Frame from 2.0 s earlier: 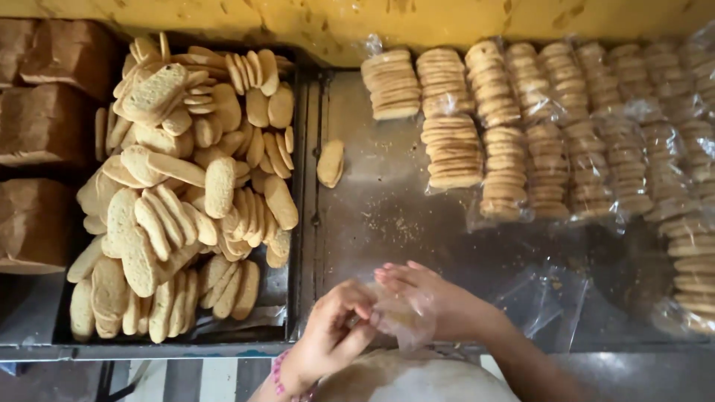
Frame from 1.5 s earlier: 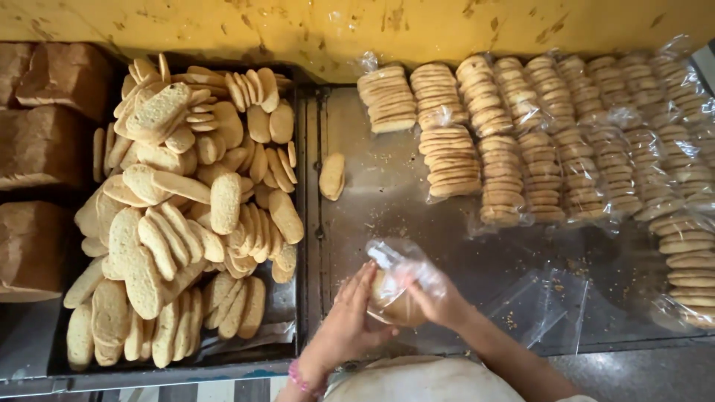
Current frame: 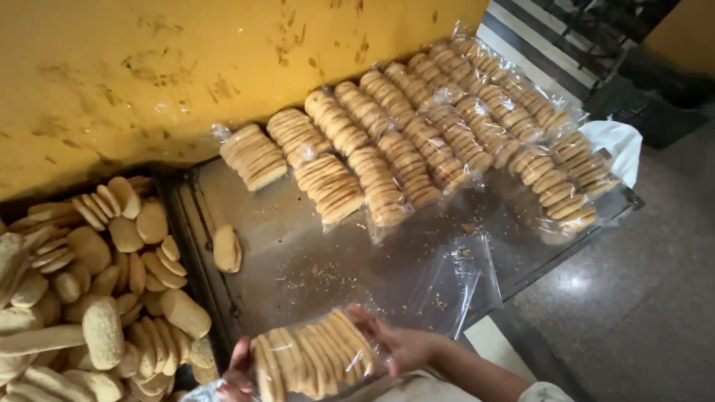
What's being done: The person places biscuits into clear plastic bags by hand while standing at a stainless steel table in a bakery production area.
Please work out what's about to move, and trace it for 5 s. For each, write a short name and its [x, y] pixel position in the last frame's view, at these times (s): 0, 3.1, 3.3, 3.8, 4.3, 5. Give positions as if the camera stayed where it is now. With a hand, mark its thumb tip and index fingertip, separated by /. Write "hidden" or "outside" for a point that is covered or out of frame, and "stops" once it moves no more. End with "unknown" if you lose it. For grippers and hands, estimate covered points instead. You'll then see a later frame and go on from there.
clear plastic bag filled with biscuits: [314, 357] [399, 297] [396, 292] [418, 273] [516, 189] [536, 173]
left hand: [243, 394]/[259, 378] [348, 300]/[361, 291] [356, 271]/[368, 265] [385, 243]/[396, 238] [501, 157]/[501, 154] [562, 183]/[555, 149]
right hand: [385, 374]/[350, 309] [530, 298]/[539, 301] [531, 262]/[545, 264] [537, 242]/[567, 247] [542, 231]/[570, 236] [546, 229]/[576, 236]

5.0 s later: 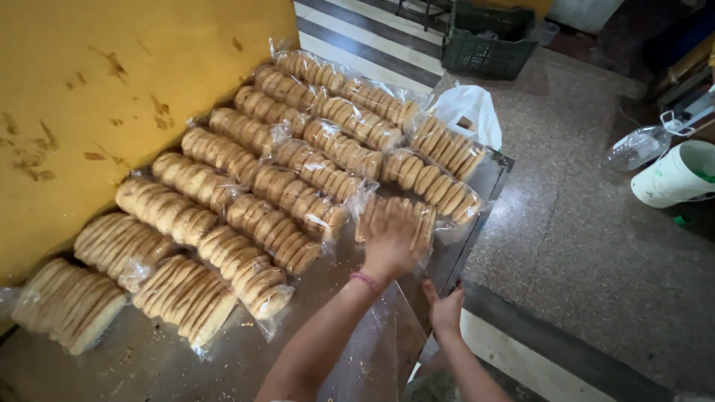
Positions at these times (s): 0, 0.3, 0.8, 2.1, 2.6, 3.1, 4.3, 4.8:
clear plastic bag filled with biscuits: [395, 224] [396, 221] [377, 238] stops
empty clear plastic bag: [366, 346] [366, 346] [378, 332] outside outside outside outside outside
left hand: [419, 238]/[400, 205] [419, 247]/[411, 206] [384, 368]/[372, 321] outside outside outside outside outside
right hand: [425, 279]/[456, 273] [427, 280]/[450, 272] [430, 283]/[451, 277] outside outside [315, 380]/[315, 366] outside outside

